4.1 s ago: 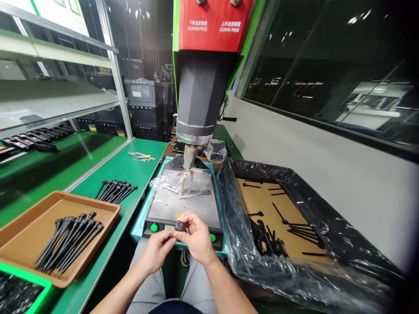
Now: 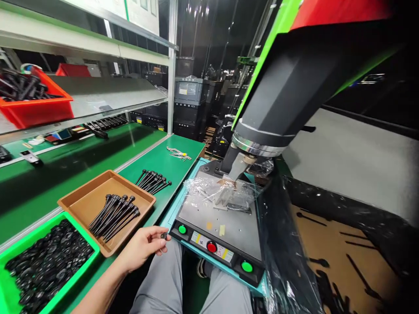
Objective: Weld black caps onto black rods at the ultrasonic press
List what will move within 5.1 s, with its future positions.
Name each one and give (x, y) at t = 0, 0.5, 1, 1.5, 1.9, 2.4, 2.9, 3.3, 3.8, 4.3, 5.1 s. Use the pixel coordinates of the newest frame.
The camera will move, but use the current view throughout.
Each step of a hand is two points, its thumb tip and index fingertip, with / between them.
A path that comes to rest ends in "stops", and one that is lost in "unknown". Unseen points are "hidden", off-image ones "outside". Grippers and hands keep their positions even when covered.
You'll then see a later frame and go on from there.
small black cap: (164, 235) (213, 247) (211, 251) (219, 261) (218, 262) (228, 244) (230, 221) (235, 194) (235, 185) (236, 183) (236, 181)
black rod: hidden outside (228, 262) (215, 267) (212, 269) (226, 268) (226, 244) (225, 206) (227, 197) stops
clear plastic film: (219, 192) (219, 192) (219, 192) (219, 192) (219, 192) (219, 192) (219, 192) (219, 192) (213, 186) stops
left hand: (166, 242)/(170, 233) (212, 252)/(216, 243) (211, 255)/(213, 243) (218, 266)/(222, 256) (216, 270)/(220, 259) (227, 251)/(228, 237) (227, 212)/(225, 203) (229, 194)/(227, 185) (229, 190)/(228, 180) (231, 185)/(229, 177) (229, 185)/(227, 177)

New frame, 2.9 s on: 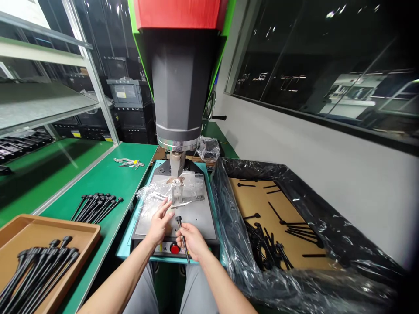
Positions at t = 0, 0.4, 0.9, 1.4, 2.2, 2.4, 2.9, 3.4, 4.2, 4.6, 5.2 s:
small black cap: (179, 219) (176, 193) (179, 183) (176, 181) (176, 180) (176, 180) (176, 180) (176, 180) hidden hidden hidden
black rod: (184, 241) (177, 204) (178, 195) stops
left hand: (173, 212)/(173, 203) (169, 196)/(169, 186) (170, 191)/(169, 181) (170, 185)/(170, 177) (169, 186)/(168, 178) (173, 189)/(172, 181) (173, 197)/(175, 193) (148, 247)/(147, 252) (147, 271)/(143, 280) (149, 276)/(144, 287) (147, 275)/(143, 286)
right hand: (179, 226)/(179, 227) (177, 199)/(176, 198) (178, 189)/(178, 189) (177, 187)/(181, 183) (177, 181)/(177, 178) (188, 178)/(188, 174) (189, 198)/(190, 193) (200, 251)/(199, 252) (188, 263)/(187, 267) (180, 257)/(179, 259) (181, 195)/(180, 194)

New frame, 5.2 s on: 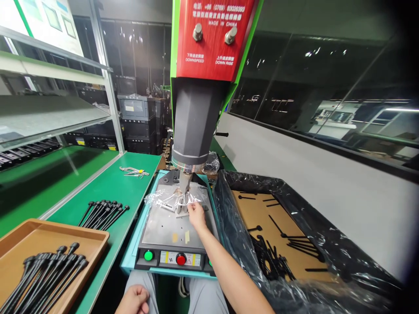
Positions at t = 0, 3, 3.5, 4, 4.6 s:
small black cap: hidden hidden outside (126, 262) (178, 273)
left hand: (152, 288)/(147, 301) outside outside (128, 272)/(131, 251) (180, 284)/(183, 271)

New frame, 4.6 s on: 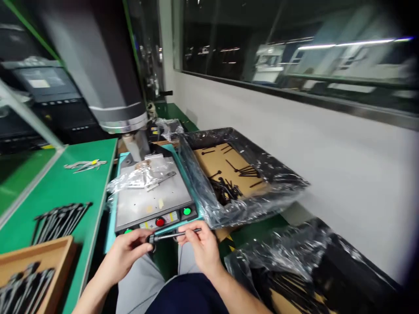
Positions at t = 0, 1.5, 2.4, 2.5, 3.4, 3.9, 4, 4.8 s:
small black cap: (151, 239) (145, 224) (151, 189) (149, 186) (146, 173) (144, 167) stops
black rod: (174, 235) (162, 234) (162, 210) (159, 202) (150, 178) stops
left hand: (151, 247)/(154, 235) (146, 230)/(147, 217) (142, 188)/(141, 180) (143, 188)/(141, 179) (140, 183)/(138, 173) (136, 182)/(134, 175) (134, 184)/(134, 179) (111, 193)/(113, 189)
right hand: (188, 229)/(186, 230) (170, 233)/(170, 234) (150, 192)/(150, 191) (148, 187)/(147, 185) (142, 166)/(143, 163) (152, 169)/(153, 166) (154, 174)/(155, 171) (173, 162)/(164, 168)

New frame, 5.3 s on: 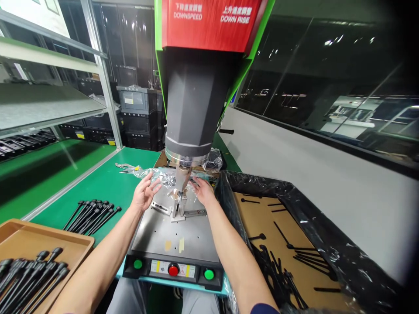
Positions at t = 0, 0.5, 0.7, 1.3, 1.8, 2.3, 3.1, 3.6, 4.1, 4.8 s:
small black cap: (180, 194) (180, 194) (180, 194) (180, 194) (180, 194) hidden hidden hidden (178, 194) (151, 261)
black rod: (178, 207) (178, 207) (178, 207) (178, 207) (178, 207) (178, 207) (178, 207) (178, 207) (177, 207) (153, 274)
clear plastic film: (165, 178) (170, 191) (173, 191) (174, 196) (177, 194) stops
left hand: (150, 180)/(151, 173) (154, 193)/(152, 185) (158, 197)/(159, 189) (169, 208)/(168, 207) (140, 265)/(136, 273) (140, 270)/(140, 275) (141, 288)/(142, 295) (144, 300)/(141, 309) (143, 301)/(141, 308) (136, 303)/(141, 304)
right hand: (198, 177)/(199, 178) (197, 187)/(199, 189) (198, 187)/(199, 190) (198, 190)/(199, 197) (206, 273)/(205, 280) (203, 278)/(200, 286) (184, 269)/(180, 276) (179, 214)/(179, 207) (177, 195)/(179, 191) (147, 266)/(149, 257)

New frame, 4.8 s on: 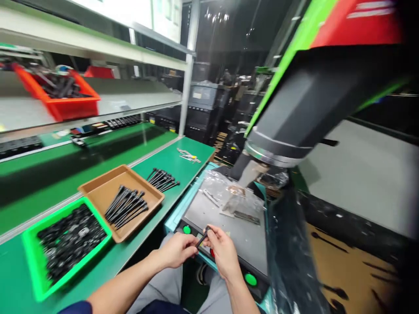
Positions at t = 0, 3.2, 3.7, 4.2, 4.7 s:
small black cap: hidden (210, 215) (227, 244) (229, 241) (229, 239)
black rod: hidden outside (226, 260) (228, 260) (230, 258)
left hand: (198, 249)/(199, 253) (208, 218)/(207, 211) (224, 244)/(225, 237) (225, 244)/(227, 238) (227, 245)/(230, 239)
right hand: (208, 230)/(207, 225) outside (225, 252)/(219, 259) (229, 251)/(222, 265) (230, 248)/(223, 262)

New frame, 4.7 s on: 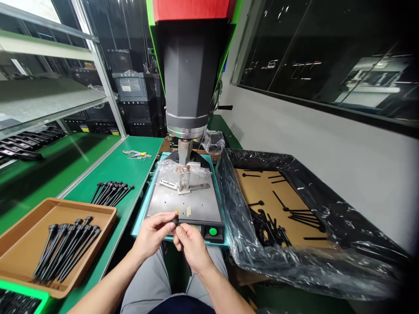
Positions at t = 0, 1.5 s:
small black cap: (175, 219) (185, 176)
black rod: (179, 234) (187, 184)
left hand: (174, 225)/(177, 218) (184, 183)/(184, 175)
right hand: (176, 226)/(176, 241) (187, 180)/(188, 177)

